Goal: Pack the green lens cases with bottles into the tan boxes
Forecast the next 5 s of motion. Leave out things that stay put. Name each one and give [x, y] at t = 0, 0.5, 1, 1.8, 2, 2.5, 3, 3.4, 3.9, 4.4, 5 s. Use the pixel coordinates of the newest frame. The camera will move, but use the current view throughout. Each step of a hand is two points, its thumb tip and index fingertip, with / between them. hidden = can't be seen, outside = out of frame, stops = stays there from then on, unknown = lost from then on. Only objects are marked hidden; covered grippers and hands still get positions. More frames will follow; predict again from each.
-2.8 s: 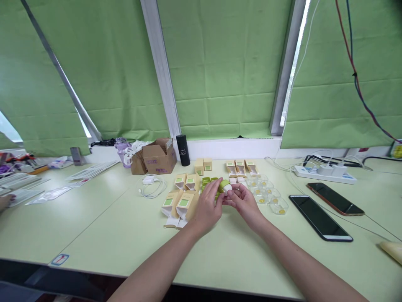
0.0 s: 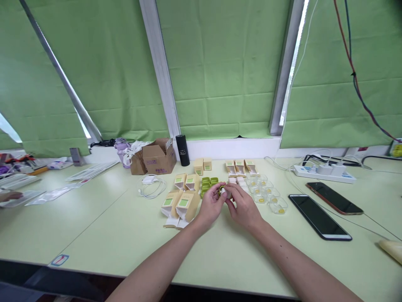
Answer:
green lens case: [221, 190] [221, 191] [221, 190] [222, 188] [222, 187] [224, 186] [224, 192] [223, 192] [218, 184] [213, 179] [209, 178]
small white bottle: [225, 192] [224, 192] [224, 192] [226, 189] [227, 188] hidden hidden hidden hidden [216, 183] [213, 181]
clear plastic case cover: [278, 206] [278, 206] [278, 206] [278, 206] [278, 206] [278, 206] [278, 206] [278, 206] [278, 206] [278, 205] [243, 206]
left hand: [229, 192]/[226, 184] [229, 192]/[226, 184] [229, 192]/[226, 183] [227, 193]/[225, 181] [227, 193]/[224, 180] [216, 190]/[217, 179] [220, 196]/[228, 185] [222, 195]/[227, 185] [221, 185]/[219, 181] [213, 180]/[215, 184] [210, 179]/[213, 183]
right hand: [230, 197]/[222, 188] [230, 197]/[222, 190] [230, 197]/[222, 191] [228, 196]/[227, 183] [228, 194]/[228, 183] [231, 186]/[230, 181] [230, 185]/[226, 189] [231, 184]/[227, 194] [238, 187]/[236, 188] [286, 209]/[281, 205] [259, 213]/[249, 213]

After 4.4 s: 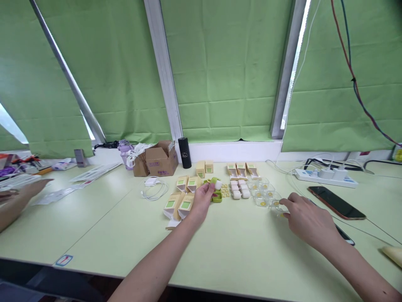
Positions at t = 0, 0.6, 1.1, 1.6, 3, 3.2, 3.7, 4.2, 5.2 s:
green lens case: [215, 182] [212, 181] [211, 180] [210, 180] [214, 182] [216, 184] [220, 187] [223, 189] [224, 191]
clear plastic case cover: [280, 208] [245, 209] [237, 209] [230, 192] [228, 193] [227, 192] [227, 193] [227, 197] [226, 199]
left hand: [215, 183]/[217, 187] [212, 182]/[214, 185] [212, 181]/[215, 184] [211, 181]/[214, 184] [215, 182]/[217, 186] [218, 184]/[218, 187] [222, 187]/[222, 187] [225, 190]/[225, 186] [225, 190]/[223, 185]
right hand: [288, 212]/[283, 208] [261, 216]/[251, 216] [241, 216]/[235, 201] [233, 188]/[230, 189] [232, 191]/[232, 187] [236, 188]/[233, 187] [237, 189]/[233, 187] [229, 198]/[231, 188] [225, 202]/[229, 188]

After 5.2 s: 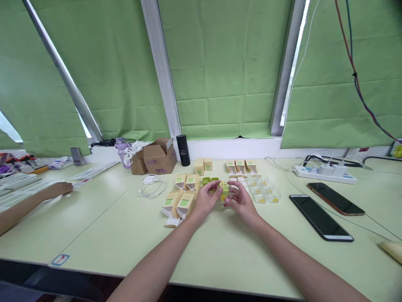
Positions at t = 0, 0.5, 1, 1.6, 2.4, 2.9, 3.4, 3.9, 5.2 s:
green lens case: [223, 189] [224, 188] [226, 188] [227, 188] [225, 191] [224, 200] [226, 205] [229, 208] [229, 208]
clear plastic case cover: [225, 196] [225, 195] [228, 190] [231, 189] [229, 192] [225, 205] [227, 212] stops
tan box with green label: [231, 167] [231, 167] [231, 167] [231, 167] [231, 167] [231, 167] [231, 167] [230, 166] [206, 173]
left hand: [224, 187]/[222, 182] [225, 194]/[221, 185] [225, 191]/[222, 184] [224, 190]/[222, 185] [230, 198]/[223, 184] [229, 209]/[229, 195] [232, 215]/[233, 202] [228, 200]/[228, 192] [207, 176]/[208, 176]
right hand: [223, 199]/[228, 185] [226, 194]/[228, 185] [231, 190]/[230, 183] [235, 188]/[232, 182] [228, 196]/[233, 181] [239, 181]/[234, 179] [233, 176]/[233, 179] [234, 174]/[230, 176] [234, 203]/[222, 202]

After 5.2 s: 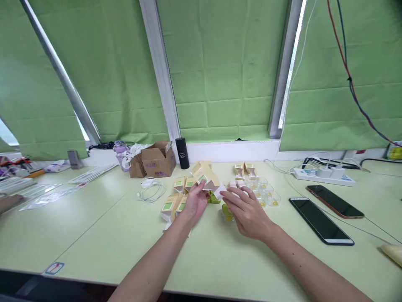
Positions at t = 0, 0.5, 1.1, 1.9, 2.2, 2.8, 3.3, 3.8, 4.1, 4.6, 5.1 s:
tan box with green label: [206, 177] [221, 197] [228, 200] [223, 193] [217, 179] [227, 186] [231, 184] [229, 185] [228, 185] [228, 186] [233, 184]
left hand: [206, 179]/[208, 180] [226, 202]/[219, 188] [225, 207]/[221, 195] [227, 200]/[220, 183] [221, 192]/[218, 182] [221, 188]/[214, 182] [222, 193]/[217, 181] [225, 197]/[225, 187] [224, 195]/[224, 187] [224, 196]/[224, 188] [235, 214]/[229, 182]
right hand: [234, 207]/[223, 206] [235, 203]/[228, 185] [241, 202]/[230, 197] [240, 201]/[238, 184] [240, 200]/[238, 185] [239, 201]/[230, 189] [238, 195]/[235, 185] [236, 198]/[232, 186] [235, 200]/[231, 186] [235, 197]/[231, 186] [238, 192]/[236, 182]

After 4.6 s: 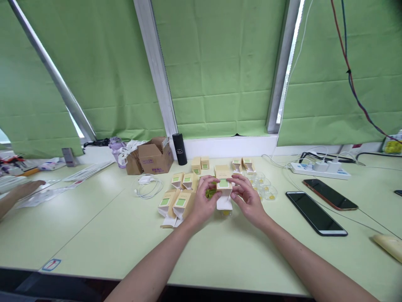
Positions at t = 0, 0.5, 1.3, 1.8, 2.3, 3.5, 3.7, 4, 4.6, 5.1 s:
left hand: [221, 191]/[221, 183] [231, 208]/[225, 178] [225, 196]/[222, 180] [222, 193]/[218, 180] [222, 192]/[217, 181] stops

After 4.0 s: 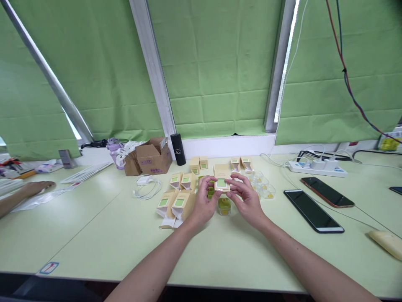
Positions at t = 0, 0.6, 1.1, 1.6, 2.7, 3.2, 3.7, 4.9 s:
green lens case: [224, 204] [224, 204] [224, 204] [224, 204] [232, 197] [238, 195] stops
clear plastic case cover: [224, 211] [224, 211] [224, 211] [224, 211] [232, 204] [237, 201] stops
tan box with green label: [222, 179] [221, 179] [219, 175] [217, 177] [214, 183] [224, 201] stops
left hand: [221, 188]/[217, 181] [220, 188]/[217, 183] [219, 189]/[215, 177] [217, 188]/[212, 175] [215, 190]/[209, 178] [220, 207]/[218, 188] [217, 197]/[217, 198] [212, 200]/[218, 180]
right hand: [228, 192]/[225, 181] [229, 191]/[225, 183] [225, 196]/[221, 183] [226, 200]/[222, 181] [234, 203]/[231, 197] [239, 201]/[237, 196] stops

